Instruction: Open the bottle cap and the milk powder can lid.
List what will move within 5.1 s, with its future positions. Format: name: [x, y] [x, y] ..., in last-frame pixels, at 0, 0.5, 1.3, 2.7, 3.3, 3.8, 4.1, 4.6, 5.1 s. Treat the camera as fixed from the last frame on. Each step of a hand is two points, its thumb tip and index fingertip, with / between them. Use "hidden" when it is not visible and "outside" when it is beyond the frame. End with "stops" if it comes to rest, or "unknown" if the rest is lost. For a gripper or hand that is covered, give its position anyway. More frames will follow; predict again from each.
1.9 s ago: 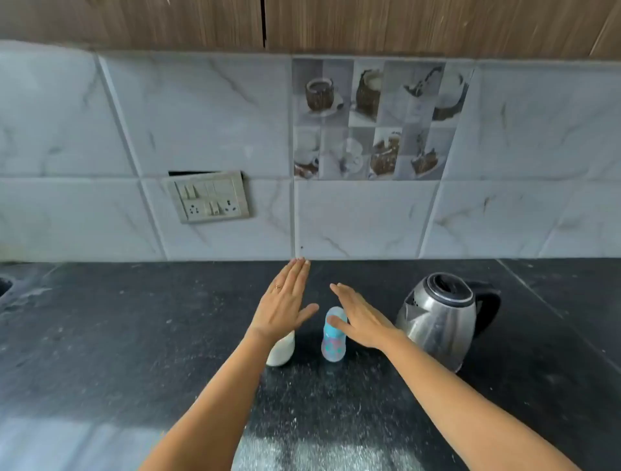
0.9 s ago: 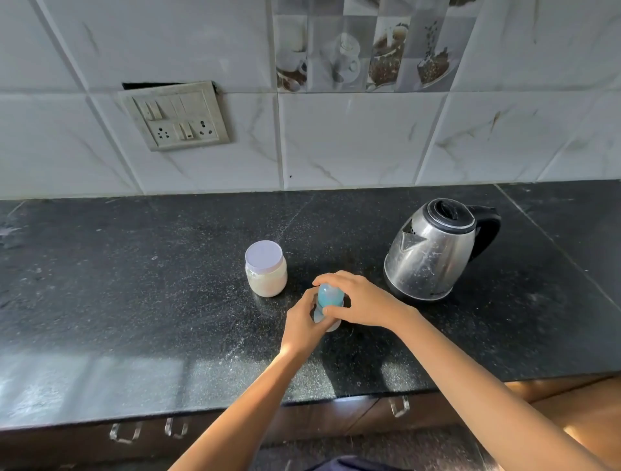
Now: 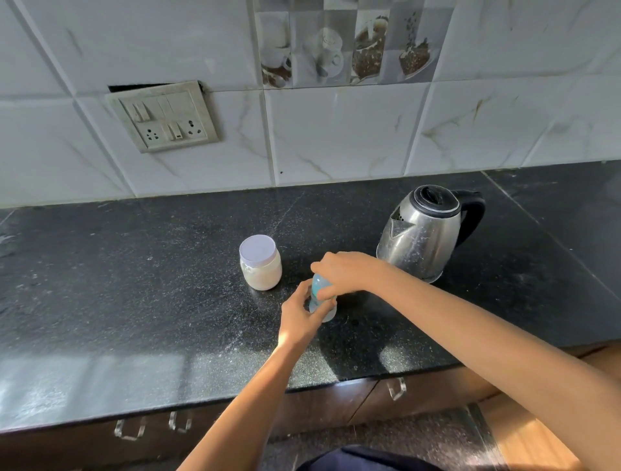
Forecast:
clear plastic bottle cap: [320, 285] [356, 251] [380, 306] [375, 312] stops
teal bottle ring with nipple: [320, 291] [324, 287] [325, 288] [324, 287] [386, 268] [386, 295] [377, 300] [378, 303] [374, 303]
left hand: [333, 301]/[325, 282] [334, 302]/[320, 283] [337, 305]/[320, 278] [334, 311]/[323, 285] [330, 312]/[321, 288] [331, 313]/[322, 288] [332, 313]/[321, 287] [335, 317]/[320, 290] [277, 295]/[246, 279]
right hand: [324, 295]/[323, 279] [350, 258]/[343, 231] [362, 305]/[381, 274] [326, 308]/[314, 277] [372, 287]/[372, 257] [381, 316]/[381, 289] [370, 321]/[368, 293] [366, 324]/[366, 289] [283, 266]/[284, 242]

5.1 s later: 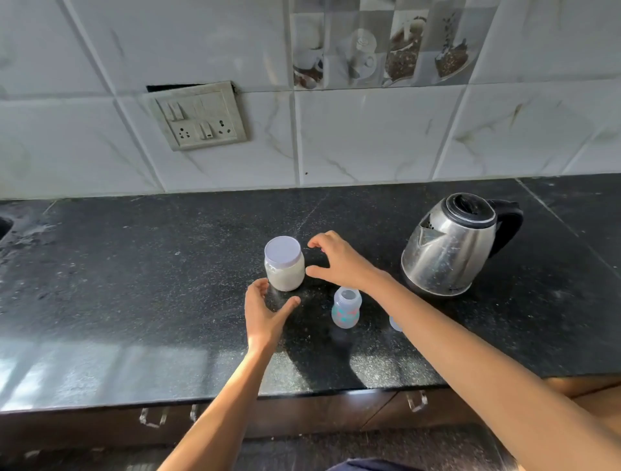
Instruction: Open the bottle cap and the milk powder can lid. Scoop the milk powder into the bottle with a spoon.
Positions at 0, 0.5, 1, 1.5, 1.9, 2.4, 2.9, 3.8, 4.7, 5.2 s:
glass jar of milk powder: [285, 270] [279, 283] [268, 320] [270, 324] [277, 322] [276, 323] [274, 312] stops
lavender jar lid: [282, 251] [273, 263] [265, 302] [261, 303] [264, 302] [266, 302] [286, 253] [306, 275] stops
left hand: [299, 297]/[269, 280] [275, 309]/[240, 288] [286, 330]/[259, 291] [286, 330]/[267, 293] [289, 331]/[269, 290] [291, 331]/[267, 289] [292, 327]/[259, 286] [286, 314]/[260, 283] stops
right hand: [307, 270]/[309, 246] [274, 281]/[265, 252] [261, 322]/[250, 280] [260, 316]/[258, 286] [246, 307]/[248, 290] [259, 322]/[261, 283] [283, 274]/[284, 237] [270, 274]/[272, 275] [268, 306]/[275, 306] [285, 278]/[302, 288]

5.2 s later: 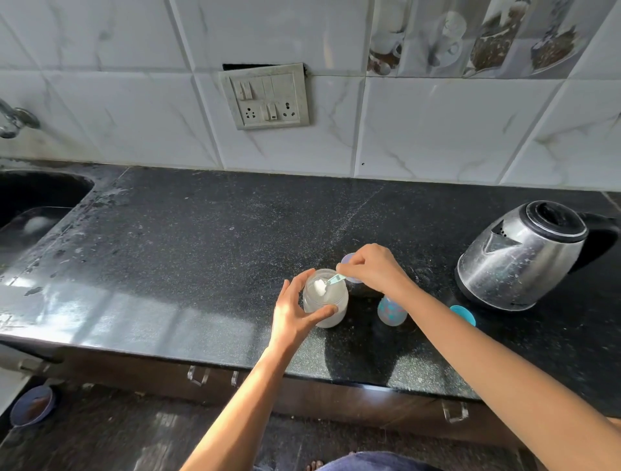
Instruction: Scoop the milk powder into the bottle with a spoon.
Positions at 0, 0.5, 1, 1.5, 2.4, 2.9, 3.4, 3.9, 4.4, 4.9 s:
clear baby bottle body: [392, 311] [392, 311] [392, 311] [392, 311] [401, 300] [400, 302] [401, 305] [399, 305] stops
small mint green scoop: [330, 282] [334, 283] [329, 288] [348, 272] [412, 287] [404, 291] [400, 293] [405, 294] [381, 267] [327, 293]
left hand: [337, 303]/[316, 269] [338, 303]/[316, 269] [338, 304]/[316, 268] [341, 306]/[309, 264] [412, 316]/[392, 277] [411, 313]/[404, 286] [411, 315]/[405, 288] [410, 315]/[402, 288] [414, 327]/[379, 291] [342, 305]/[299, 275]
right hand: [341, 267]/[359, 279] [341, 269]/[347, 273] [331, 281]/[341, 287] [362, 259]/[370, 272] [432, 274]/[435, 281] [437, 290]/[435, 305] [418, 298]/[418, 300] [422, 294]/[419, 293] [408, 263]/[411, 260] [329, 283]/[332, 281]

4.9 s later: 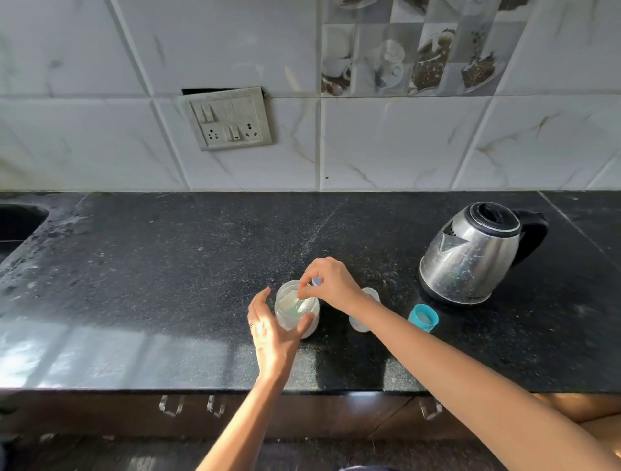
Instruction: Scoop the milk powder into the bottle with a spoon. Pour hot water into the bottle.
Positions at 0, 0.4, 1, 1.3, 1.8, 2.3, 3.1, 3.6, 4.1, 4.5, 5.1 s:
clear baby bottle body: [365, 310] [365, 310] [365, 310] [365, 310] [368, 306] [370, 300] [373, 301] [374, 299] [374, 300] stops
steel electric kettle: [474, 253] [474, 253] [474, 253] [474, 253] [475, 257] [461, 260] [457, 262] [456, 256] [455, 253] stops
left hand: [312, 314]/[268, 289] [315, 309]/[273, 280] [374, 321]/[343, 281] [376, 327]/[343, 292] [377, 317]/[361, 298] [379, 311]/[363, 290] [385, 311]/[372, 293] [386, 310]/[373, 292] [385, 311]/[373, 293] [385, 312]/[372, 293] [381, 316]/[366, 294]
right hand: [298, 294]/[300, 292] [320, 255]/[317, 252] [503, 225]/[506, 221] [532, 222]/[534, 217] [527, 215]/[516, 229] [495, 209]/[491, 223] [445, 214]/[457, 217] [437, 213]/[449, 214] [436, 210]/[449, 211] [436, 208]/[452, 208] [439, 207]/[457, 207]

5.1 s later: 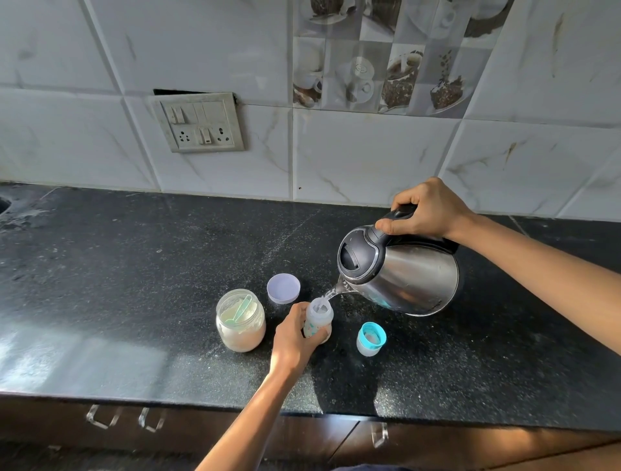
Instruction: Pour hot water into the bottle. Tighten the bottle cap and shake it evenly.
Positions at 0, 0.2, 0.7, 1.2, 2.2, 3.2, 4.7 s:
teal bottle ring with nipple: [372, 335] [372, 335] [372, 335] [372, 335] [372, 335] [370, 335] [319, 309]
steel electric kettle: [400, 269] [400, 270] [396, 274] [398, 274] [434, 285] stops
left hand: [329, 333]/[315, 308] [329, 332]/[316, 309] [328, 333]/[314, 310] [327, 332]/[313, 309] [327, 332]/[314, 308] [348, 363]/[338, 332] [328, 333]/[320, 313]
right hand: [380, 221]/[402, 223] [380, 223]/[402, 225] [379, 227]/[398, 229] [400, 215]/[412, 225] [500, 237]/[505, 267] [357, 344]/[370, 322] [330, 318]/[310, 304]

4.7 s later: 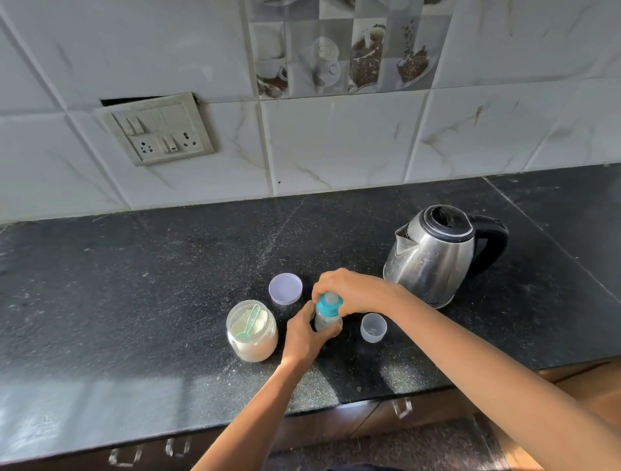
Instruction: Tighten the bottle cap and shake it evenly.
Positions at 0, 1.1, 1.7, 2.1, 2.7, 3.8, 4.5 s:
right hand: [342, 311]/[319, 302] [333, 311]/[322, 303] [333, 317]/[318, 293] [336, 310]/[316, 294] [329, 316]/[317, 293] [331, 318]/[319, 291] [336, 324]/[317, 286]

